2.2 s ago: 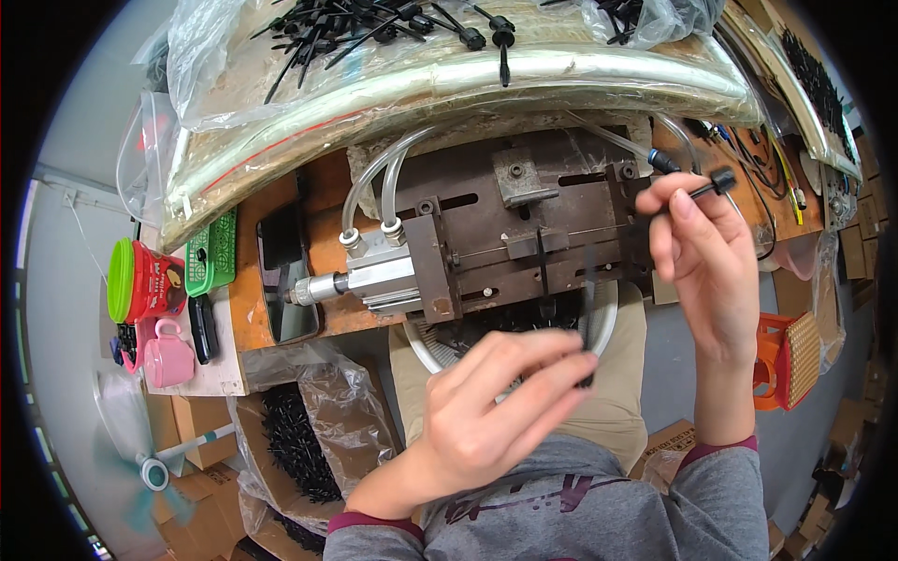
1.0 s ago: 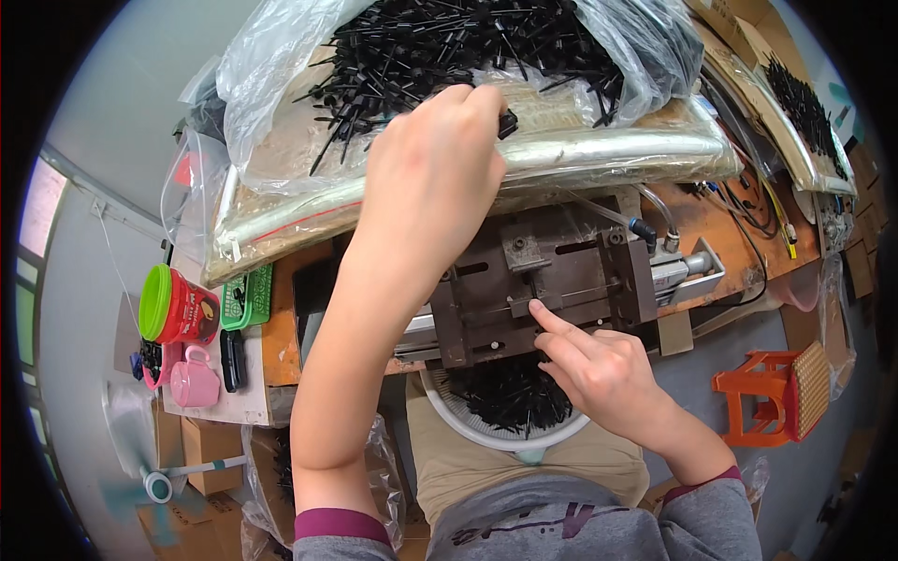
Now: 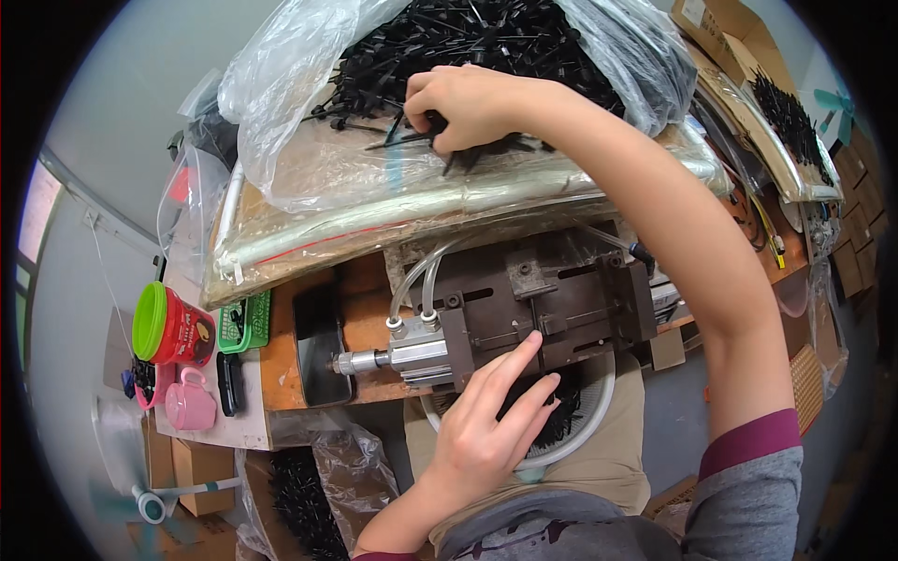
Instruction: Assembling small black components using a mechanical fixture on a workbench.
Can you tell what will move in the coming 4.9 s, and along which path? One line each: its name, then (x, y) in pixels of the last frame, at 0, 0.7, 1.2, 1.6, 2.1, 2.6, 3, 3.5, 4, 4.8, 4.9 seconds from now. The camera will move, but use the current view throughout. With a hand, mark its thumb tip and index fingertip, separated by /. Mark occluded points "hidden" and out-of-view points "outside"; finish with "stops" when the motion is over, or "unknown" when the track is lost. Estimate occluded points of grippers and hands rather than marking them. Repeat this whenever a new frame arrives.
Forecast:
black plastic pin with knob: hidden (573, 35) (542, 322) (538, 310) hidden hidden hidden hidden hidden hidden hidden
black plastic pin with knob: hidden hidden (447, 145) (465, 212) (537, 317) (546, 345) hidden hidden hidden hidden hidden
black plastic pin with knob: hidden hidden hidden hidden hidden (578, 174) (584, 373) (536, 315) hidden hidden hidden
black plastic pin with knob: hidden hidden hidden hidden hidden (591, 152) (609, 274) (618, 333) (547, 349) hidden hidden
black plastic pin with knob: hidden hidden hidden hidden hidden (610, 147) (622, 285) (630, 339) (620, 339) (540, 337) (538, 328)
left hand: (546, 406)/(551, 378) (557, 390)/(552, 363) (450, 157)/(442, 131) (483, 259)/(468, 231) (550, 394)/(548, 376) (559, 362)/(544, 310) (574, 420)/(576, 382) (551, 388)/(550, 364) (563, 405)/(562, 379) (553, 401)/(559, 371) (552, 403)/(555, 377)
right hand: (440, 145)/(429, 133) (594, 62)/(578, 46) (564, 394)/(567, 372) (554, 387)/(556, 365) (543, 136)/(525, 126) (591, 129)/(575, 138) (621, 257)/(599, 266) (620, 309)/(611, 318) (610, 324)/(599, 333) (562, 174)/(562, 167) (562, 146)/(567, 127)

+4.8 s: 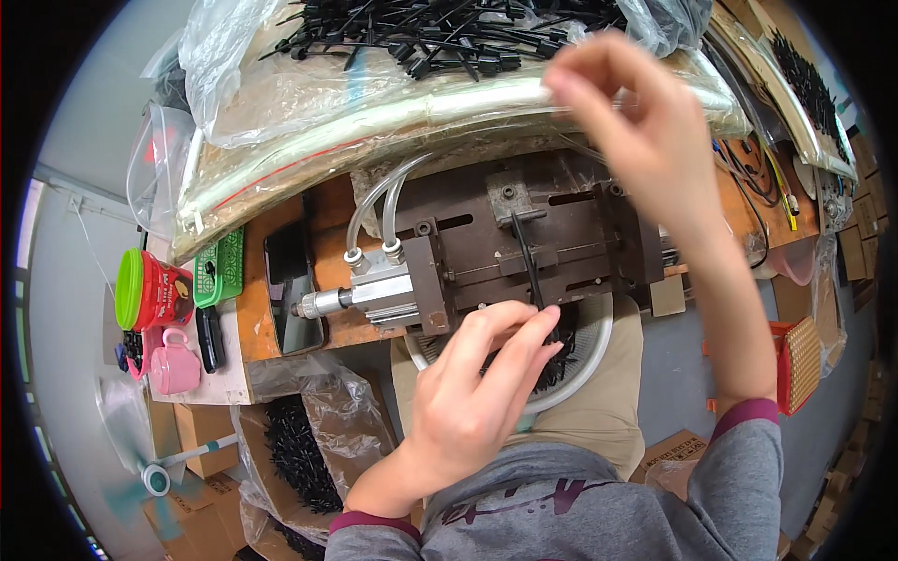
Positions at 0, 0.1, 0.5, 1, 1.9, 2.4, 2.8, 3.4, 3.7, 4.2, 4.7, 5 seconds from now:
black plastic pin with knob: (530, 273) (529, 262) (529, 244) hidden hidden hidden hidden hidden hidden hidden hidden hidden
black plastic pin with knob: hidden hidden (564, 56) (500, 207) (542, 299) (532, 249) hidden hidden hidden hidden hidden hidden
black plastic pin with knob: hidden hidden hidden hidden (594, 300) (655, 260) (537, 273) (525, 245) hidden hidden hidden hidden
black plastic pin with knob: hidden hidden hidden hidden hidden hidden hidden (385, 99) (500, 253) (529, 244) (526, 245) (534, 299)
black plastic pin with knob: hidden hidden hidden hidden hidden hidden hidden hidden hidden (474, 41) (551, 21) (566, 32)
left hand: (543, 350)/(551, 316) (544, 352)/(547, 322) (542, 331)/(538, 307) (555, 269)/(539, 242) (551, 362)/(544, 319) (548, 333)/(543, 306) (445, 108)/(428, 85) (409, 109)/(399, 74) (507, 312)/(505, 272) (549, 332)/(543, 310) (553, 335)/(544, 306) (540, 195)/(506, 113)
right hand: (556, 80)/(557, 74) (558, 53)/(564, 35) (553, 58)/(547, 40) (555, 235)/(546, 182) (601, 333)/(577, 276) (656, 285)/(642, 217) (583, 339)/(581, 310) (541, 327)/(545, 292) (496, 65)/(487, 35) (499, 62)/(489, 46) (545, 7)/(543, 1) (552, 13)/(537, 16)

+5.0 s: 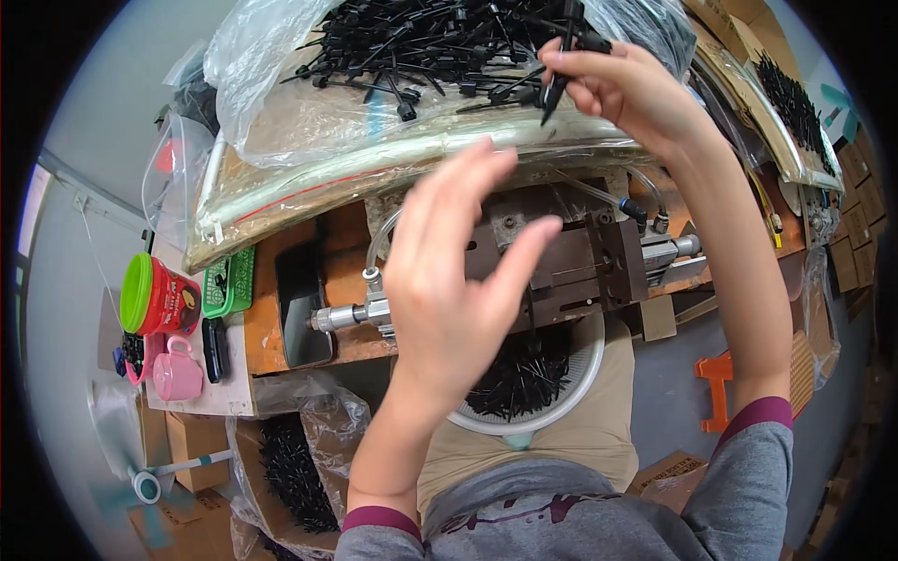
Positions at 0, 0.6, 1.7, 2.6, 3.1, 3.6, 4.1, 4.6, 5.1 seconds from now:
black plastic pin with knob: (558, 77) (530, 206) hidden hidden hidden hidden hidden hidden hidden
black plastic pin with knob: (586, 41) (579, 28) (533, 301) hidden hidden hidden hidden hidden hidden
black plastic pin with knob: hidden hidden hidden (516, 99) (523, 69) (521, 282) (520, 268) (522, 268) hidden
black plastic pin with knob: hidden hidden hidden hidden hidden hidden hidden (538, 70) (506, 174)
left hand: (535, 224)/(508, 154) (542, 282)/(541, 243) (525, 191)/(521, 162) (538, 359)/(536, 336) (536, 350)/(536, 312) (530, 358)/(532, 325) (535, 349)/(532, 326) (542, 356)/(538, 331) (502, 211)/(480, 147)
right hand: (547, 61)/(534, 62) (557, 40)/(553, 24) (571, 356)/(575, 333) (538, 101)/(553, 86) (562, 97)/(552, 83) (533, 100)/(526, 66) (540, 108)/(530, 89) (545, 87)/(544, 72) (544, 156)/(526, 140)

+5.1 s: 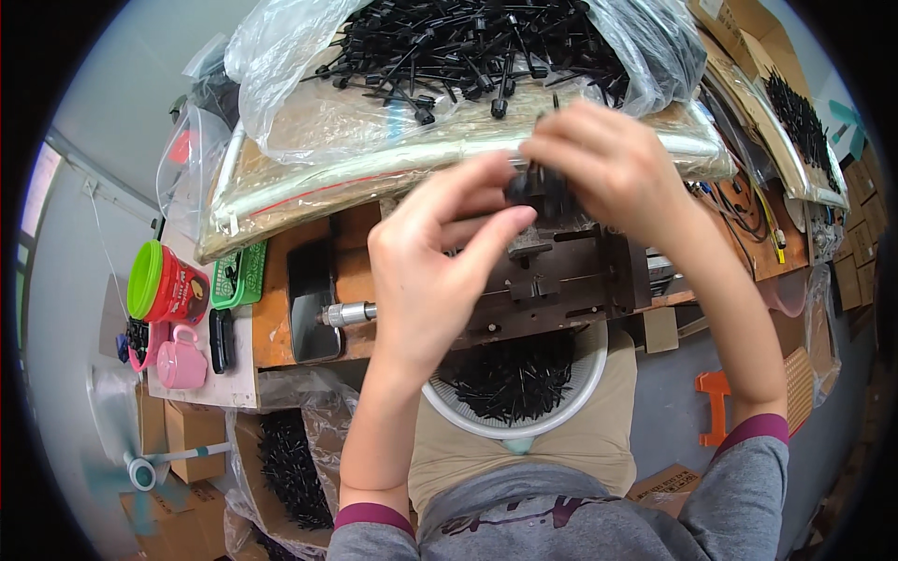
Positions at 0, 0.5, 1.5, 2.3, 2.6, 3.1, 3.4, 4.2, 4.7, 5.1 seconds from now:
black plastic pin with knob: (522, 182) (537, 285) hidden hidden hidden hidden hidden hidden hidden hidden
black plastic pin with knob: (551, 189) (632, 261) (537, 281) hidden hidden hidden hidden hidden hidden hidden
black plastic pin with knob: hidden (673, 282) (642, 333) (632, 301) (624, 322) (538, 289) (536, 277) hidden hidden hidden
black plastic pin with knob: hidden (677, 240) (652, 340) (664, 316) (659, 323) (655, 291) (637, 316) (535, 276) hidden hidden
black plastic pin with knob: hidden hidden hidden hidden hidden hidden hidden (451, 114) (533, 259) (537, 283)
left hand: (517, 217)/(499, 155) (540, 362)/(546, 341) (545, 358)/(545, 336) (542, 360)/(546, 334) (545, 358)/(546, 328) (544, 367)/(547, 342) (543, 355)/(540, 330) (455, 126)/(439, 111) (530, 348)/(537, 316) (541, 362)/(542, 341)
right hand: (559, 166)/(542, 150) (623, 257)/(614, 248) (610, 309)/(609, 272) (608, 308)/(608, 294) (605, 318)/(604, 332) (665, 296)/(609, 270) (623, 350)/(627, 286) (554, 349)/(555, 339) (491, 63)/(444, 47) (531, 104)/(497, 85)

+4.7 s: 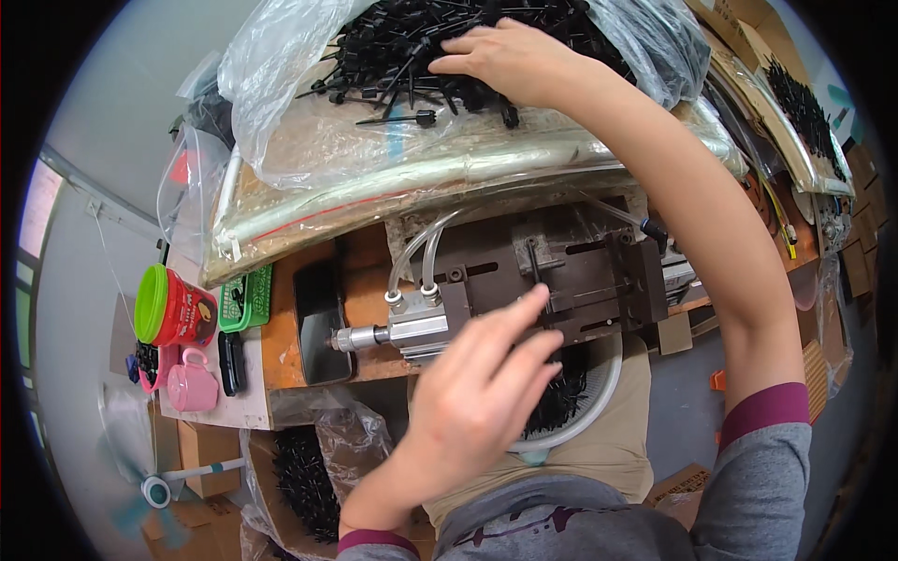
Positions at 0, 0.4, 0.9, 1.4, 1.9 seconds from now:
black plastic pin with knob: (537, 278) (544, 298) (541, 292) hidden hidden
black plastic pin with knob: hidden hidden (564, 91) (628, 142) (539, 290)
black plastic pin with knob: hidden hidden hidden (484, 126) (378, 103)
left hand: (539, 368)/(544, 337) (552, 378)/(552, 358) (567, 367)/(561, 333) (488, 135)/(479, 111) (425, 97)/(407, 94)
right hand: (482, 72)/(432, 59) (526, 113)/(490, 95) (559, 100)/(539, 80) (638, 189)/(625, 158) (568, 370)/(563, 354)

